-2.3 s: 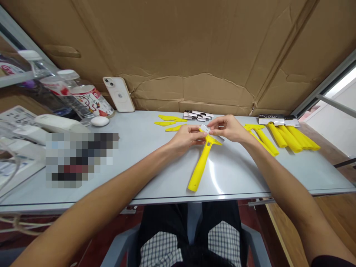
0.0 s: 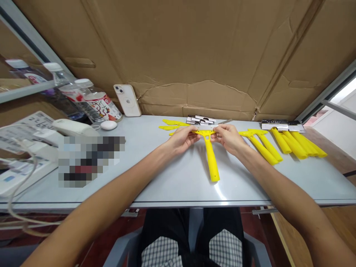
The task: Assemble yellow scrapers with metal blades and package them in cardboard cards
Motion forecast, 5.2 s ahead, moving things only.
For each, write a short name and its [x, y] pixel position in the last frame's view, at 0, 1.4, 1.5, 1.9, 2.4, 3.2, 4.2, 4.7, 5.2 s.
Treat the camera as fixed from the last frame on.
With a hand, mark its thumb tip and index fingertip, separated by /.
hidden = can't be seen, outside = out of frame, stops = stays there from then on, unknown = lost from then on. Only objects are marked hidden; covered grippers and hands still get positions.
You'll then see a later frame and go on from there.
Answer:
yellow plastic clamp plate: hidden hidden [176, 117] [192, 120] [202, 125] [205, 124] stops
left hand: [198, 129]/[198, 127] [178, 127]/[180, 124] [176, 123]/[179, 119] [188, 118]/[185, 115] [195, 115]/[194, 118] [197, 120]/[194, 123] [200, 127]/[198, 124] [201, 128]/[200, 125] [201, 129]/[201, 125]

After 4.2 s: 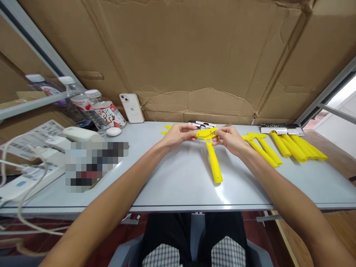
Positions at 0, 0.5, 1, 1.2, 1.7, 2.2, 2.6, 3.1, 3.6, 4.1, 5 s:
yellow plastic clamp plate: [206, 133] [206, 132] [205, 132] [205, 133] [205, 136] [204, 137] [206, 136] [205, 137] [206, 136] [206, 136] [206, 140]
left hand: [200, 132]/[198, 130] [201, 133]/[201, 130] [201, 134]/[201, 131] [201, 136]/[201, 131] [200, 136]/[201, 133] [201, 138]/[202, 134] [201, 133]/[199, 138] [201, 137]/[198, 140] [201, 136]/[200, 139] [201, 136]/[200, 140] [198, 140]/[198, 143]
right hand: [214, 133]/[211, 134] [213, 133]/[212, 134] [214, 132]/[210, 133] [214, 133]/[209, 134] [214, 134]/[209, 135] [209, 135]/[210, 137] [210, 135]/[214, 136] [209, 137]/[212, 137] [209, 136]/[214, 136] [209, 137]/[213, 137] [230, 138]/[225, 140]

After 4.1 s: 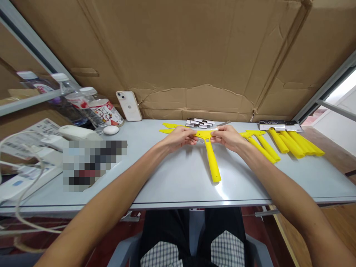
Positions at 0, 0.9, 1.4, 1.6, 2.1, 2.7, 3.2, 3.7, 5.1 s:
yellow scraper handle: [211, 156] [208, 159] [208, 160] [208, 160] [207, 161] [208, 163] [213, 166] stops
yellow plastic clamp plate: [204, 133] [204, 138] [205, 138] [205, 139] [206, 140] [207, 140] stops
left hand: [200, 133]/[199, 138] [196, 138]/[196, 140] [197, 138]/[196, 141] [197, 138]/[197, 140] [198, 139]/[197, 141] [200, 139]/[199, 142] [204, 141]/[202, 145] stops
right hand: [208, 135]/[212, 134] [229, 135]/[224, 137] [222, 139]/[220, 142] [222, 140]/[221, 141] [223, 142]/[221, 142] [225, 137]/[220, 135] [209, 141]/[206, 141] [208, 142]/[204, 142] [213, 140]/[201, 141]

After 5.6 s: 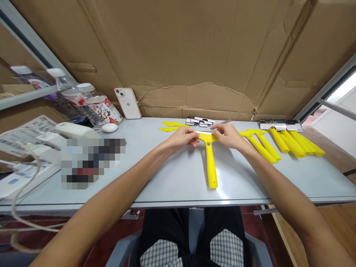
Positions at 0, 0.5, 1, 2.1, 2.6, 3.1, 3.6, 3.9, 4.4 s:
yellow scraper handle: [210, 161] [206, 157] [195, 152] [189, 147] [184, 145] [184, 149] stops
metal scraper blade: [206, 133] [206, 129] hidden hidden [203, 118] [206, 124] [205, 124] [205, 124] [202, 122]
yellow plastic clamp plate: [207, 137] [205, 134] [206, 129] [204, 127] [201, 122] [204, 129] [202, 128] stops
small metal screw: hidden hidden hidden hidden hidden hidden hidden [222, 134] [210, 133]
left hand: [201, 136]/[199, 140] [199, 131]/[199, 133] [205, 139]/[204, 127] [200, 138]/[201, 127] [202, 134]/[198, 134] [200, 140]/[197, 140] stops
right hand: [214, 132]/[209, 131] [208, 135]/[210, 136] [210, 131]/[214, 132] [212, 118]/[212, 126] [226, 130]/[221, 130] [226, 141]/[223, 142] [225, 140]/[222, 142] [227, 136]/[223, 138] [211, 134]/[212, 134]

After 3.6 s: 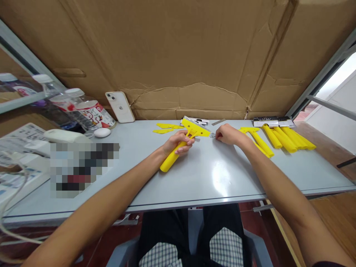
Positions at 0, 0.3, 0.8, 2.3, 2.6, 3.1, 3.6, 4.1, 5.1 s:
small metal screw: hidden [216, 134] [203, 132] [204, 132] [204, 134] [203, 133] [202, 132] [202, 132] [200, 130]
left hand: [191, 140]/[188, 142] [192, 141]/[188, 142] [194, 140]/[189, 141] [197, 145]/[192, 143] [197, 145]/[191, 143] [196, 143]/[192, 142] [196, 142]/[191, 144] [194, 141]/[189, 143] [192, 137]/[189, 138]
right hand: [220, 139]/[217, 141] [221, 135]/[217, 137] [204, 134]/[205, 134] [207, 136]/[205, 132] [206, 136]/[206, 132] [202, 136]/[201, 134] [201, 136]/[201, 134] [206, 126]/[208, 128] [221, 131]/[219, 129]

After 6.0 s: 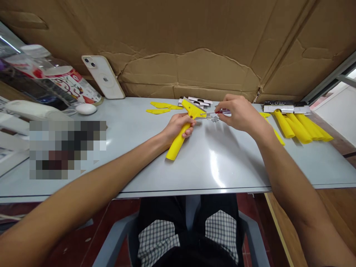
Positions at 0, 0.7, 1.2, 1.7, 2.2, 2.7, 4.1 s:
right hand: [220, 114]/[215, 115] [213, 113]/[210, 106] [214, 108]/[213, 102] [218, 112]/[215, 102] [218, 110]/[217, 100] [215, 104]/[220, 102] [214, 106]/[218, 104]

